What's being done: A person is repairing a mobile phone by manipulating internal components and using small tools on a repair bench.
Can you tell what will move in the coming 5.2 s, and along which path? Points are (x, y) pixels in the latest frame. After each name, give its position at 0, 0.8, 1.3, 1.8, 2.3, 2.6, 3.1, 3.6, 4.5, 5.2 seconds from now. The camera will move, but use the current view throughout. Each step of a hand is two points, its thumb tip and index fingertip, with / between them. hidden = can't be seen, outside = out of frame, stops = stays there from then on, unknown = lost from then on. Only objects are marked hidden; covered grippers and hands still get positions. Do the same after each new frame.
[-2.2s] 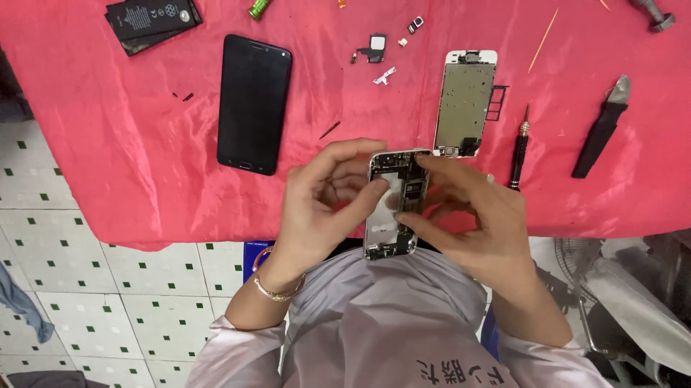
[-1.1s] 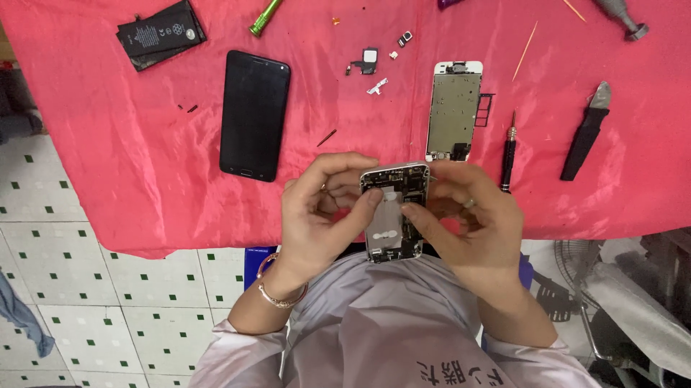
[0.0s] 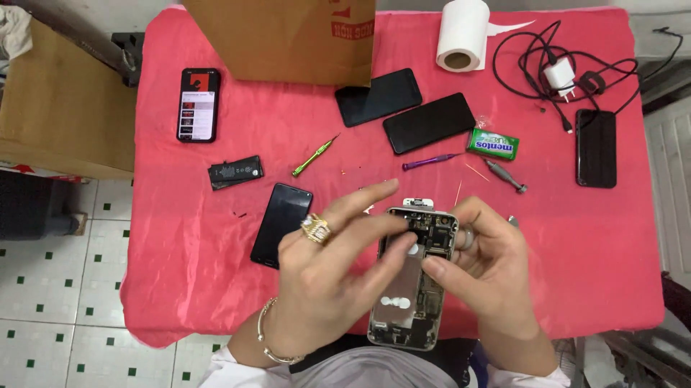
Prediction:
opened phone body with exposed circuit board: (412, 279) (405, 223) (388, 222) (384, 213) (395, 215) (402, 213) (418, 224) (401, 212) (407, 203) (414, 206)
left hand: (409, 233)/(401, 224) (406, 177)/(413, 167) (377, 166)/(381, 153) (383, 162)/(385, 152) (373, 154)/(389, 144) (370, 152)/(384, 134) (381, 157)/(386, 160) (391, 163)/(390, 162) (379, 136)/(396, 116) (381, 128)/(411, 120)
right hand: (427, 261)/(445, 241) (412, 218)/(430, 200) (403, 218)/(418, 195) (395, 220)/(408, 194) (405, 212)/(410, 184) (409, 197)/(401, 175) (420, 197)/(402, 182) (408, 209)/(418, 179) (416, 192)/(424, 165) (426, 188)/(428, 165)

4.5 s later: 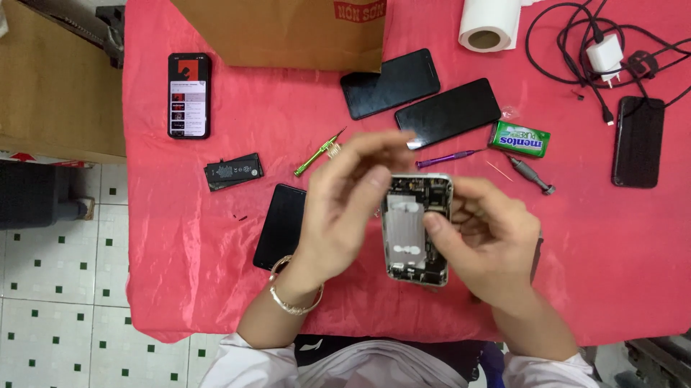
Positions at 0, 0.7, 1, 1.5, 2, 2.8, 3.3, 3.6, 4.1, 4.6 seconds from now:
opened phone body with exposed circuit board: (418, 230) (426, 236) (430, 234) (443, 291) (453, 295) (448, 301) (438, 293) stops
left hand: (385, 169)/(407, 140) (388, 163)/(425, 149) (397, 202)/(419, 192) (412, 211)/(428, 206) (413, 210)/(426, 202) (379, 232)/(416, 227) (394, 230)/(413, 225) (393, 227)/(411, 222) (394, 223)/(415, 225) (399, 229)/(410, 226)
right hand: (428, 218)/(439, 186) (440, 217)/(443, 187) (446, 227)/(461, 201) (455, 253)/(453, 226) (481, 260)/(443, 220) (456, 260)/(439, 244) (437, 259)/(434, 244) (434, 258)/(433, 241) (438, 259)/(435, 239) (438, 262)/(436, 240)

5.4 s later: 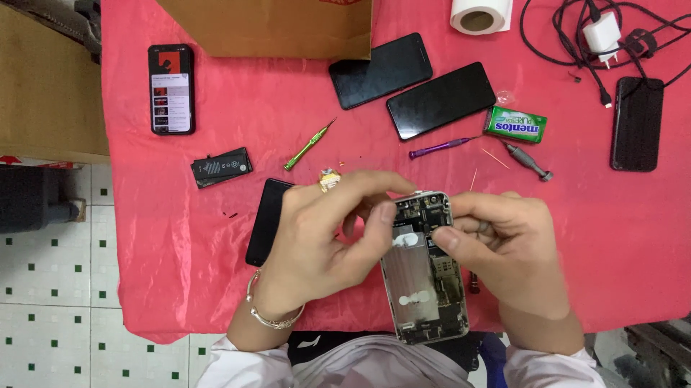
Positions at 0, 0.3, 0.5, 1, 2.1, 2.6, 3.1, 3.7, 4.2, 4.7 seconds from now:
opened phone body with exposed circuit board: (422, 267) (416, 271) (415, 271) (466, 187) (464, 278) (449, 259) (444, 264) (445, 264) (449, 267) (454, 275)
left hand: (388, 203)/(405, 194) (389, 213)/(408, 202) (390, 219)/(406, 207) (407, 170)/(439, 134) (421, 222)/(449, 176) (417, 205)/(417, 200) (388, 220)/(437, 204) (398, 220)/(438, 206) (387, 217)/(434, 210) (419, 249)/(439, 217)
right hand: (433, 232)/(427, 225) (431, 238)/(425, 229) (427, 243)/(428, 235) (476, 188)/(482, 186) (477, 243)/(477, 213) (468, 229)/(477, 205) (463, 236)/(470, 207) (464, 239)/(470, 209) (466, 236)/(478, 208) (472, 243)/(481, 216)

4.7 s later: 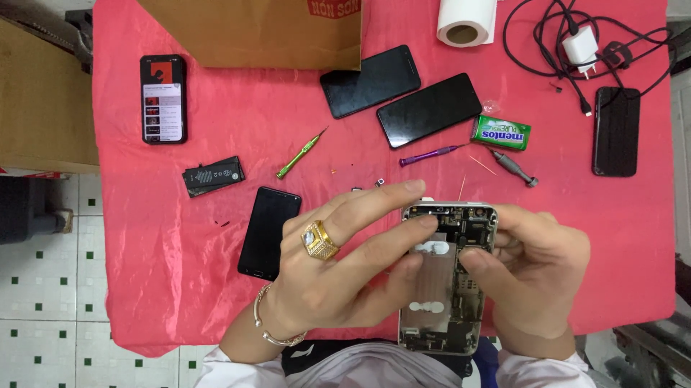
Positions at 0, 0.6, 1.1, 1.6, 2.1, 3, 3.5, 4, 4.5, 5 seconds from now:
opened phone body with exposed circuit board: (445, 278) (446, 282) (443, 275) (436, 269) (430, 269) (425, 270) (418, 259) (412, 257) (411, 262) (411, 249)
left hand: (410, 253)/(429, 221) (414, 261)/(426, 229) (412, 248)/(425, 216) (398, 229)/(425, 205) (381, 240)/(433, 206) (395, 233)/(404, 187) (392, 226)/(397, 184) (389, 224)/(393, 183) stops
right hand: (462, 247)/(470, 221) (461, 249)/(468, 226) (457, 242)/(468, 219) (449, 237)/(456, 210) (443, 239)/(447, 209) (439, 237)/(438, 209) (434, 228)/(429, 199) (429, 242)/(421, 200) (459, 236)/(450, 192) (437, 236)/(445, 234)

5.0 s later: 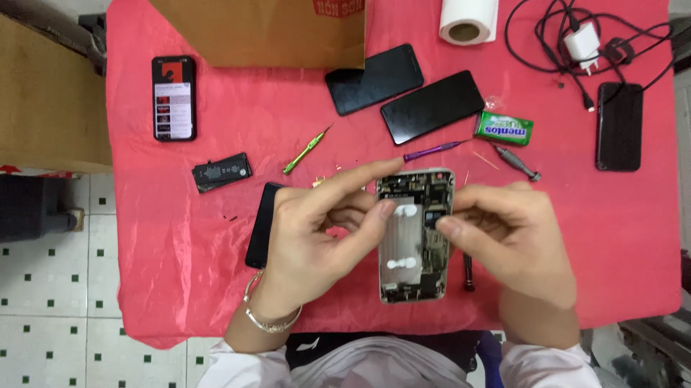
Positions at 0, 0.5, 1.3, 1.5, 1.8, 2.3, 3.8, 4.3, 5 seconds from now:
opened phone body with exposed circuit board: (415, 236) (364, 230) (368, 292) (372, 309) (384, 331) (362, 285) (359, 275) stops
metal tweezers: hidden (408, 273) (408, 273) (408, 273) (408, 273) (408, 273) (477, 250) (485, 238) (485, 238)
left hand: (392, 206)/(396, 166) (343, 201)/(345, 169) (350, 274)/(353, 249) (350, 291)/(354, 263) (362, 310)/(364, 277) (345, 268)/(346, 245) (329, 238)/(328, 236) (341, 234)/(344, 227) (338, 273)/(339, 262)
right hand: (440, 224)/(448, 222) (521, 195)/(502, 178) (597, 238)/(569, 247) (428, 252)/(422, 252) (401, 312)/(402, 314) (398, 284)/(396, 273) (474, 257)/(480, 253) (462, 258)/(468, 250) (478, 261)/(471, 241)

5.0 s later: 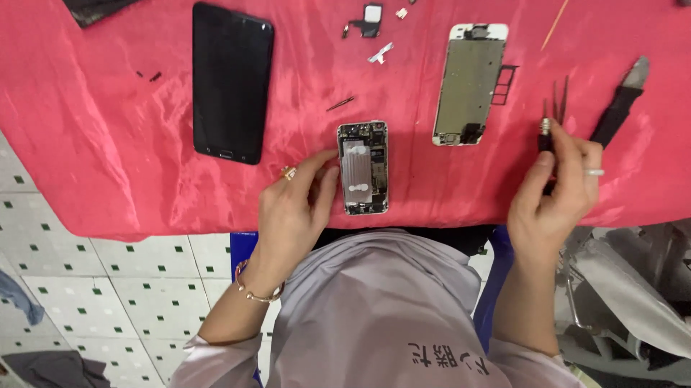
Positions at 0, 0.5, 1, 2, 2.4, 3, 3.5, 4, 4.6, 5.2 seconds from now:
black precision screwdriver: (545, 149) (546, 144) (531, 155) (517, 157) stops
left hand: (333, 171)/(334, 153) (365, 194)/(361, 185) (369, 195)/(366, 187) (361, 215)/(364, 206) (361, 207)/(363, 199) (361, 197)/(364, 189) (359, 203)/(370, 190) (360, 206)/(371, 191) (356, 199)/(370, 186) (357, 198)/(372, 186)
right hand: (555, 155)/(553, 121) (553, 145)/(556, 120) (522, 148)/(536, 133) (389, 203)/(393, 190) (388, 202)/(385, 200) (385, 200)/(377, 188) (388, 201)/(376, 190) (390, 204)/(379, 193) (397, 202)/(382, 191) (397, 200)/(382, 188)

